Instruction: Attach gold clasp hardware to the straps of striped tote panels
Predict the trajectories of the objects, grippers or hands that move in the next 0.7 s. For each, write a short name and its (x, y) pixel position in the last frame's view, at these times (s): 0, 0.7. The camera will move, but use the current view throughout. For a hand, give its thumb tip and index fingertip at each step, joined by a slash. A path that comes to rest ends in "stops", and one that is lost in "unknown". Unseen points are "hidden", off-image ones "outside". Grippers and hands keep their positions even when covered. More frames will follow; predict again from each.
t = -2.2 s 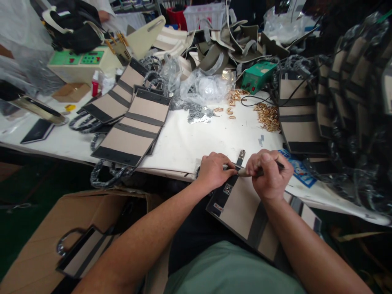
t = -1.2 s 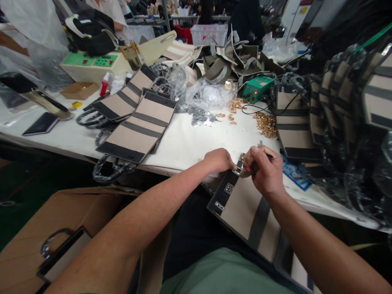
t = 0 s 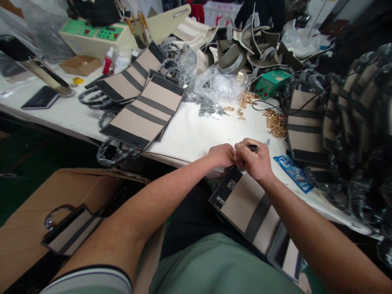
slim metal hand tool: (249, 152) (268, 156)
right hand: (237, 146)/(242, 159) (259, 148)/(263, 163)

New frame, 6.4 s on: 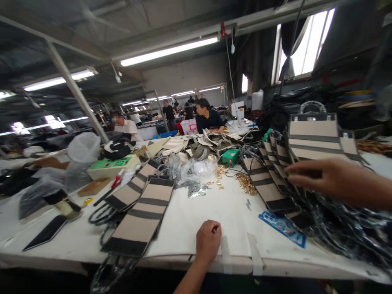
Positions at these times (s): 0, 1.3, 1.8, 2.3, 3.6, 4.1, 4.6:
beige and black striped tote panel: (143, 216) (145, 215) (152, 230) (206, 236) (196, 265) (203, 278) (209, 264)
left hand: (216, 229)/(220, 229) (136, 213)/(134, 208) (134, 218)/(137, 205) (166, 261)/(180, 246) (203, 227)/(205, 229) (222, 228)/(221, 234) (233, 231)/(234, 228)

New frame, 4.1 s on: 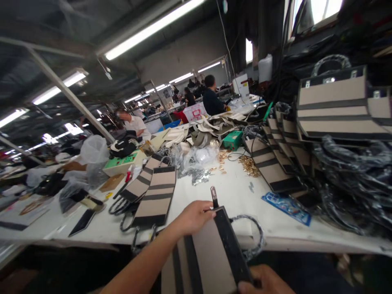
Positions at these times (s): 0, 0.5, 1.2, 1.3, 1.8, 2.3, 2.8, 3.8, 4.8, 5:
beige and black striped tote panel: (193, 261) (208, 245) (205, 249) (205, 248) (206, 251) (198, 234) (201, 244) (203, 250) stops
narrow silver backing plate: hidden hidden hidden hidden hidden hidden (249, 185) (252, 185) (234, 210) (232, 219)
left hand: (217, 213)/(217, 218) (233, 211)/(236, 208) (232, 229)/(233, 217) stops

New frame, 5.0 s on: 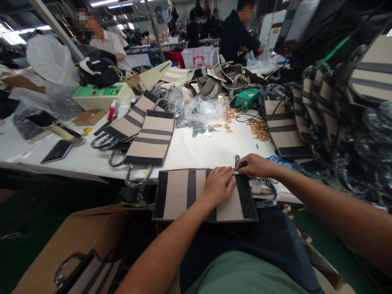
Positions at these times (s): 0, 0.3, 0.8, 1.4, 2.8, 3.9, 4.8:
slim metal hand tool: hidden hidden hidden (252, 162) (229, 159) (246, 163) hidden
left hand: (235, 182)/(236, 171) (234, 179)/(236, 170) (235, 175)/(238, 171) (236, 174)/(238, 173) (234, 173)/(229, 168) (234, 173)/(229, 171) (234, 178)/(227, 173)
right hand: (242, 172)/(237, 174) (242, 171)/(237, 174) (241, 169)/(243, 171) (257, 139)/(262, 152) (217, 159)/(228, 169) (240, 147)/(244, 162) (205, 134)/(204, 133)

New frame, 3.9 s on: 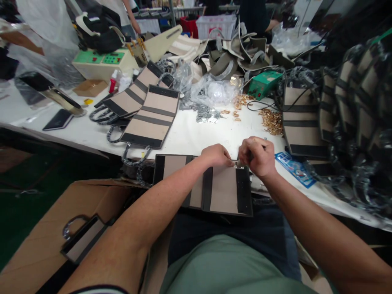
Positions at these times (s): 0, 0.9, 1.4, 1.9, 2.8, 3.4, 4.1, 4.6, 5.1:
slim metal hand tool: (250, 155) hidden hidden hidden (246, 174) (241, 175) hidden hidden hidden
square silver perforated plate: hidden (208, 117) hidden hidden (239, 185) stops
right hand: (247, 137)/(248, 154) (209, 118)/(208, 116) (210, 119)/(208, 121) (218, 113)/(215, 116) (244, 182)/(236, 185) (242, 180)/(236, 182) (240, 187)/(240, 184) stops

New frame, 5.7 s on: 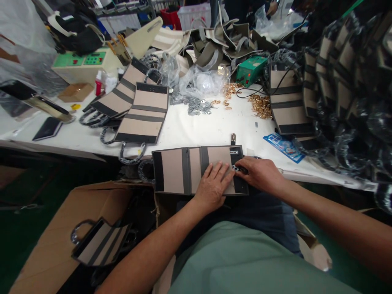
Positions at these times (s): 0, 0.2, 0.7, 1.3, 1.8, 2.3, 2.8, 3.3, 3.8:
slim metal hand tool: hidden hidden hidden hidden (255, 163) (257, 152) (239, 161) (225, 152) (247, 152)
left hand: (224, 193)/(235, 171) (225, 192)/(235, 170) (226, 191)/(234, 169) (225, 191)/(236, 171) (226, 193)/(238, 171) (228, 186)/(238, 171) (230, 186)/(238, 170) (228, 188)/(238, 172) (228, 190)/(237, 172)
right hand: (237, 170)/(237, 166) (237, 169)/(237, 165) (241, 169)/(238, 164) (240, 170)/(237, 166) (245, 162)/(242, 159) (271, 128)/(267, 143) (224, 158)/(234, 167) (210, 149)/(224, 160) (246, 139)/(250, 156)

